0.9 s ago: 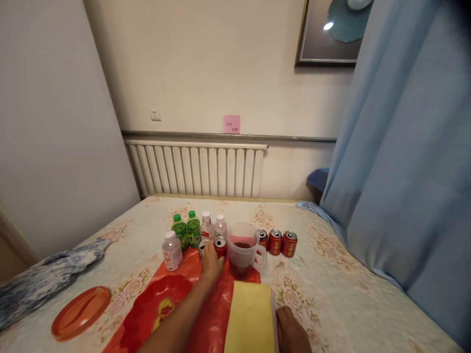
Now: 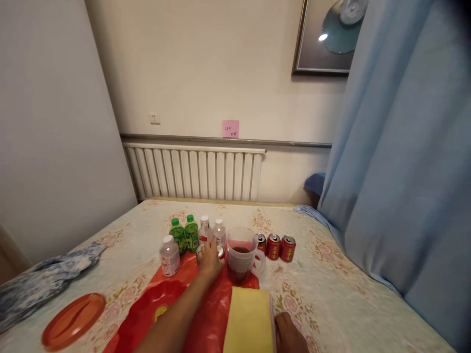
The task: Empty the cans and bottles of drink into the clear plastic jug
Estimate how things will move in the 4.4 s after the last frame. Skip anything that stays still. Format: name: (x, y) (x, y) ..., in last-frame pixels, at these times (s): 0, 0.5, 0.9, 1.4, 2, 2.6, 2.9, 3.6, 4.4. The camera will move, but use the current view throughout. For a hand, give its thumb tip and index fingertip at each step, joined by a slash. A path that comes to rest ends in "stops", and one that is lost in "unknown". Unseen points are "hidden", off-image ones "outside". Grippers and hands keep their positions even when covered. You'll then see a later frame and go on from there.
red drink can: (220, 253) (209, 294) (210, 318) (212, 322) (213, 326) (207, 332) (199, 335) (153, 350) (144, 338)
left hand: (220, 257)/(217, 242) (209, 299)/(206, 274) (210, 324)/(205, 295) (213, 343)/(210, 307) (215, 349)/(214, 310) outside/(204, 316) outside/(192, 319) outside/(144, 330) outside/(133, 323)
right hand: (276, 329)/(272, 332) (283, 331)/(276, 323) (263, 321)/(260, 319) (222, 335)/(219, 318) (226, 339)/(222, 319) (217, 345)/(215, 326) (222, 337)/(218, 322) (257, 255)/(256, 262) (241, 237)/(249, 251)

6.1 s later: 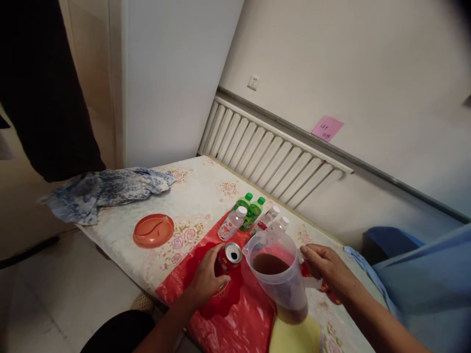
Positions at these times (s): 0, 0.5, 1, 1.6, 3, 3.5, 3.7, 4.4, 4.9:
right hand: (299, 246)/(314, 266) (292, 246)/(308, 265) (287, 244)/(304, 260) (284, 242)/(303, 258) stops

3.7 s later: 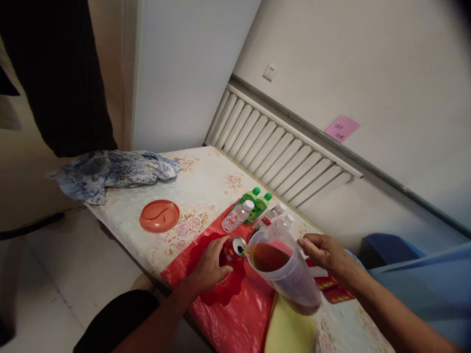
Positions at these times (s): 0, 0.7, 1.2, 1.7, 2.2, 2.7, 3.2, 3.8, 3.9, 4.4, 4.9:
clear plastic jug: (284, 270) (284, 269) (284, 269) (284, 269) (284, 269) (284, 269) (283, 269) (279, 268) (280, 269) (291, 260) (300, 253)
right hand: (296, 239)/(313, 255) (295, 239)/(313, 255) (295, 240)/(312, 255) (294, 239)/(312, 254) (294, 240)/(311, 254) (292, 239)/(311, 253) (291, 239)/(309, 254) (297, 244)/(312, 262) (304, 246)/(317, 268) unknown

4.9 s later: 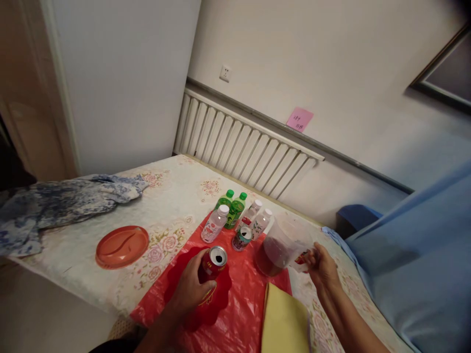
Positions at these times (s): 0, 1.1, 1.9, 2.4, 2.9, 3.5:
red drink can: (213, 266) (211, 271) (223, 285) (265, 310) (302, 329) (337, 332)
left hand: (209, 280)/(208, 249) (210, 286)/(207, 256) (228, 303)/(215, 265) (271, 336)/(257, 286) outside/(292, 304) (327, 350)/(312, 306)

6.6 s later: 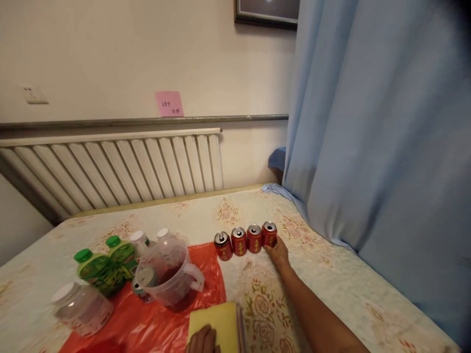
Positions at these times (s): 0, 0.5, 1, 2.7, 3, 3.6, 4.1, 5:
stack of folded cloths with yellow top: (216, 331) (216, 331) (216, 331) outside outside outside outside outside
right hand: (266, 245)/(269, 237) (266, 245)/(269, 237) (271, 250)/(276, 238) outside outside/(259, 352) outside/(234, 352) outside outside/(199, 349)

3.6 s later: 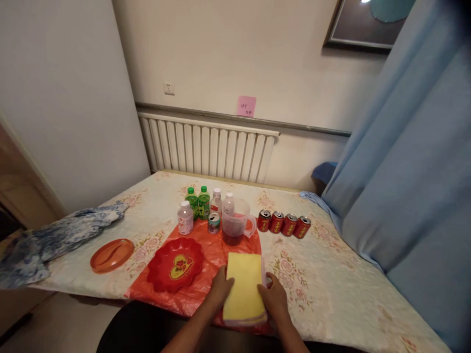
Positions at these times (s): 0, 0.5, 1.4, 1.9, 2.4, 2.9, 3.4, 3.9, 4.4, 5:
teal drink can: (214, 223) (214, 223) (214, 223) (214, 223) (214, 223) (212, 229) (208, 237) (218, 273) (223, 279) (219, 288)
left hand: (230, 280)/(231, 267) (236, 290)/(240, 271) (231, 304)/(238, 280) (223, 278)/(222, 263) unknown
right hand: (263, 285)/(267, 274) (244, 279)/(238, 265) (243, 279)/(244, 265) (244, 280)/(243, 266) (243, 281)/(242, 267) (243, 282)/(242, 268) (243, 280)/(243, 267) (234, 289)/(233, 272) (229, 297)/(231, 271) (223, 299)/(221, 272)

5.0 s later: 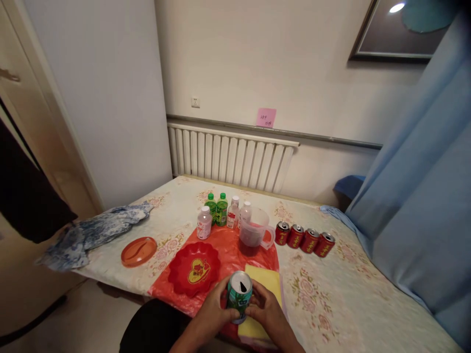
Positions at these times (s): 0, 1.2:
left hand: (234, 315)/(238, 275) (232, 328)/(235, 281)
right hand: (244, 308)/(241, 279) (240, 317)/(235, 284)

